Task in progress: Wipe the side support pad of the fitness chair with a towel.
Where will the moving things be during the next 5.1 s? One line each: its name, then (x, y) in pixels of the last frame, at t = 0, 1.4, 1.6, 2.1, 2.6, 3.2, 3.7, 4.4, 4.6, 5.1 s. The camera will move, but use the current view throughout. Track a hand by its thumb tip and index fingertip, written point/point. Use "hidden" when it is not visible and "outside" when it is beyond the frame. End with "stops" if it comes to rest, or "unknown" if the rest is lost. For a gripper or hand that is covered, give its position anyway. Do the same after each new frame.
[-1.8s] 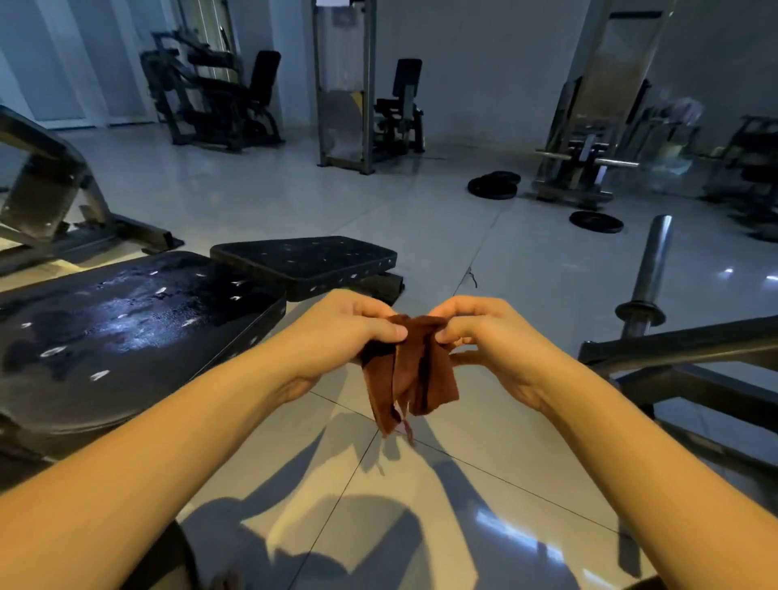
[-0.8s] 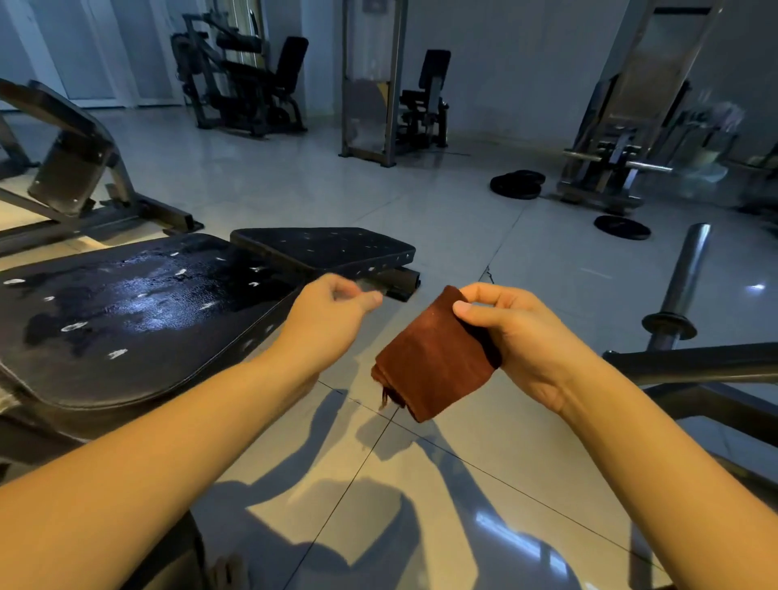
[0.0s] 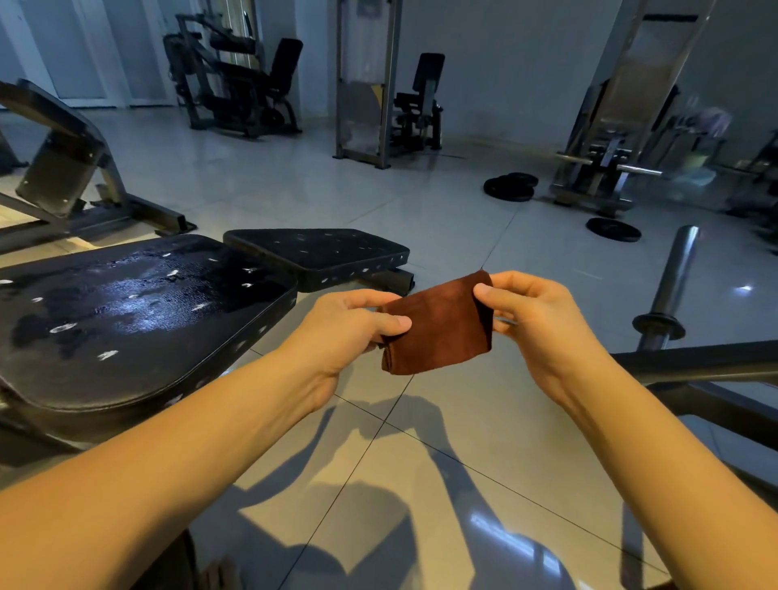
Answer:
reddish-brown towel: (440, 325) (406, 366) (407, 374) (435, 347) (402, 327) (281, 301) (203, 412) (203, 410) (163, 445) (158, 448)
left hand: (405, 326)/(406, 302) (392, 344)/(381, 333) (397, 333)/(387, 329) (441, 369)/(439, 363) (392, 338)/(382, 338) (274, 307)/(262, 314) (181, 342)/(153, 327) (169, 370)/(105, 358) (169, 371)/(109, 354) (167, 374)/(101, 359)
right hand: (476, 285)/(467, 290) (427, 339)/(424, 356) (411, 338)/(414, 357) (431, 313)/(423, 338) (419, 293)/(408, 283) (289, 275)/(285, 269) (221, 379)/(225, 376) (213, 373)/(216, 374) (182, 402)/(184, 403) (169, 407)/(174, 409)

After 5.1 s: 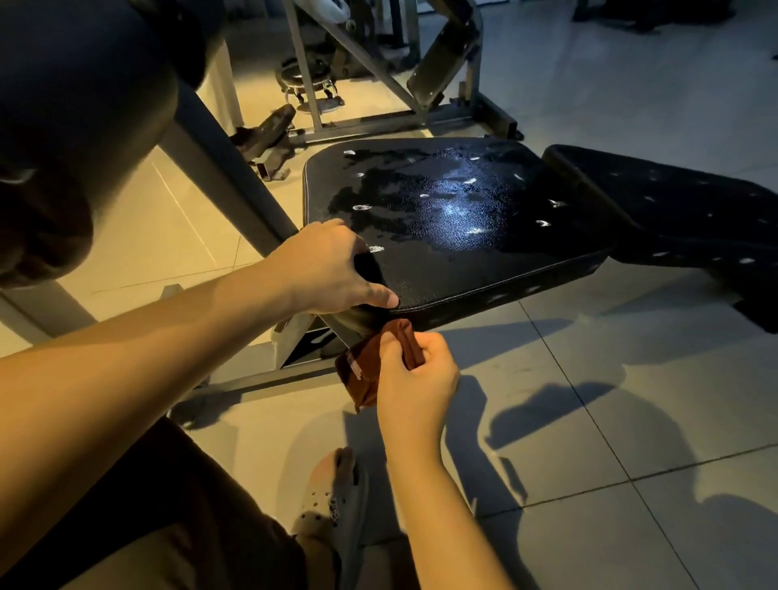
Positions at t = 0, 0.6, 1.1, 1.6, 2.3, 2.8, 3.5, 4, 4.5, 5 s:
reddish-brown towel: (368, 364) (379, 372) (382, 373) (371, 369) (381, 364) (353, 376) (390, 368) (393, 367) (419, 358) (451, 332)
right hand: (393, 330)/(396, 334) (402, 330)/(402, 342) (415, 332)/(410, 349) (397, 334)/(389, 348) (410, 330)/(400, 343) (387, 333)/(380, 342) (424, 323)/(421, 333) (419, 321)/(419, 322) (444, 315)/(444, 320) (441, 317)/(450, 321)

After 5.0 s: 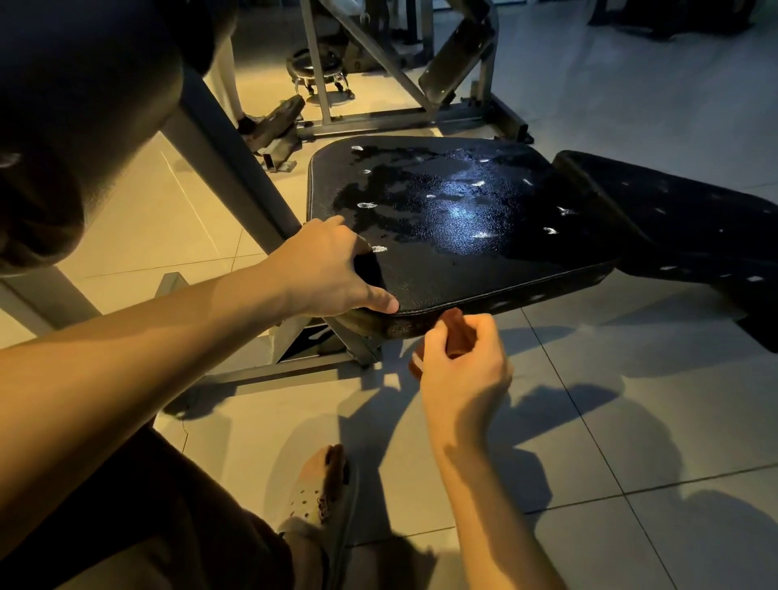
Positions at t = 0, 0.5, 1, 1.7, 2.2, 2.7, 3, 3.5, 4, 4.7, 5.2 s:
reddish-brown towel: (452, 337) (493, 331) (472, 343) (504, 326) (510, 322) (480, 339) (537, 313) (522, 320) (518, 322) (535, 310) (553, 306)
left hand: (402, 302)/(370, 250) (405, 301)/(370, 255) (443, 302)/(423, 246) (453, 299)/(440, 249) (474, 301)/(463, 262) (473, 299)/(462, 261) (475, 299)/(462, 261) (472, 299)/(458, 260) (472, 299)/(460, 260) (477, 297)/(463, 259) (478, 294)/(466, 257)
right hand: (443, 321)/(452, 326) (510, 312)/(514, 309) (495, 307)/(495, 305) (529, 295)/(534, 289) (504, 305)/(506, 299) (474, 318)/(476, 310) (545, 303)/(547, 300) (518, 304)/(520, 296) (516, 309)/(517, 304) (527, 302)/(525, 302) (550, 297)/(548, 296)

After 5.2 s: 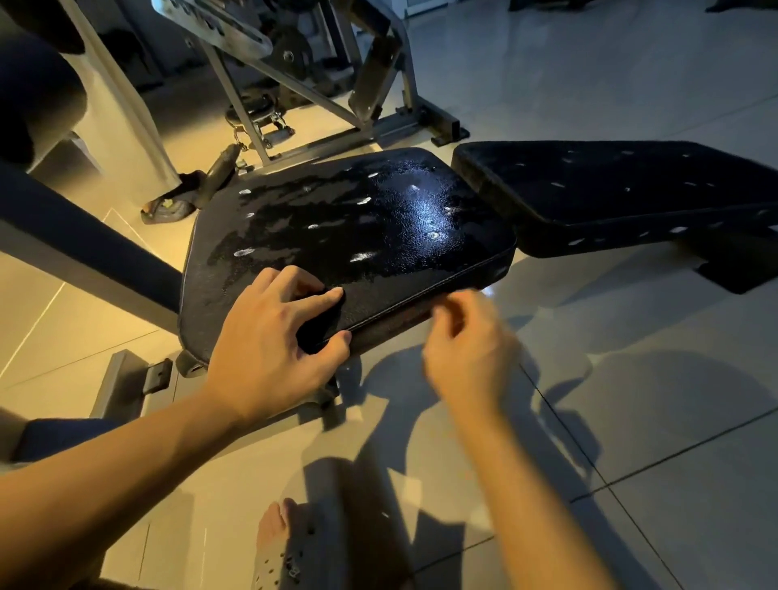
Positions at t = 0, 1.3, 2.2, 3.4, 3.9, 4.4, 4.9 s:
reddish-brown towel: (450, 316) (376, 364) (421, 329) (478, 301) (486, 313) (501, 304) (505, 298)
left hand: (348, 327)/(340, 287) (347, 329)/(339, 289) (347, 331)/(341, 291) (412, 301)/(411, 275) stops
right hand: (443, 307)/(443, 307) (364, 350)/(364, 342) (414, 318)/(417, 318) (473, 291)/(473, 288) (497, 279)/(496, 275) (518, 266)/(518, 262) (514, 269)/(511, 265)

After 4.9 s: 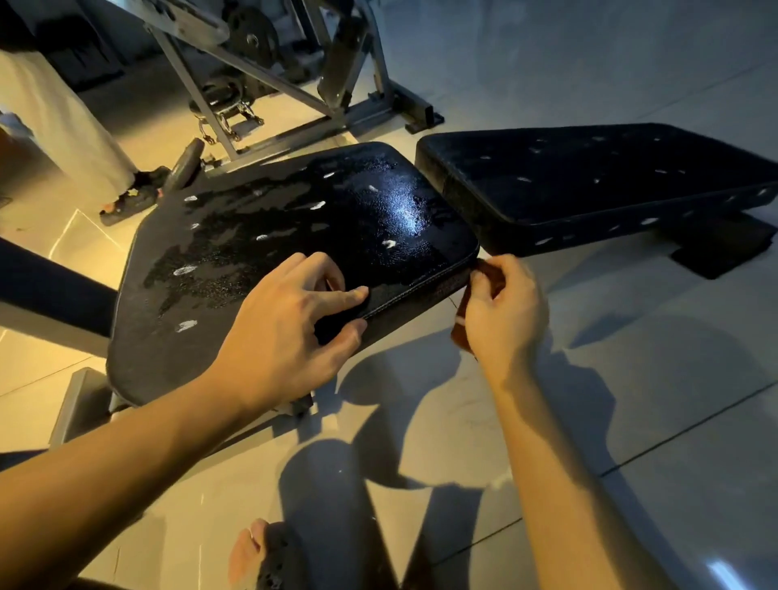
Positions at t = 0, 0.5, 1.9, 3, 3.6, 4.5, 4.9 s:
reddish-brown towel: (470, 304) (459, 314) (451, 307) (421, 321) (342, 374) (261, 153) (213, 198)
left hand: (366, 318)/(368, 289) (365, 317)/(367, 288) (366, 318)/(367, 288) (330, 307)/(354, 267) (253, 308)/(281, 294) (228, 189)/(240, 209) (142, 239)/(137, 241)
right hand: (479, 273)/(476, 268) (474, 275)/(472, 273) (457, 282)/(456, 278) (434, 294)/(447, 292) (356, 344)/(363, 334) (248, 117)/(270, 120) (166, 157)/(165, 160)

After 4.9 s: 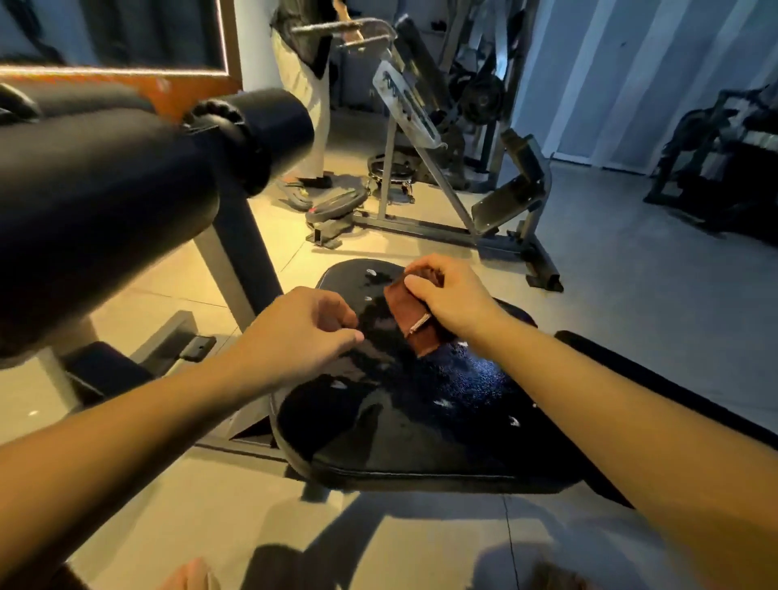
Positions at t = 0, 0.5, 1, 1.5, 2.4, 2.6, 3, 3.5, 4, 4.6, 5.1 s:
reddish-brown towel: (413, 314) (379, 312) (320, 401) (333, 357) (354, 307) (359, 298) (356, 324) (352, 342) (347, 380) (326, 402) (346, 350)
left hand: (371, 330)/(363, 326) (336, 430)/(307, 374) (350, 450)/(294, 365) (343, 445)/(284, 354) (345, 457)/(284, 360) (346, 455)/(287, 357) stops
right hand: (405, 275)/(401, 273) (369, 310)/(377, 307) (315, 400)/(316, 392) (323, 348)/(329, 348) (346, 293)/(352, 294) (353, 285)/(358, 287) (342, 314)/(349, 311) (338, 337)/(347, 334) (325, 397)/(332, 388) (313, 403)/(322, 396) (328, 346)/(332, 347)

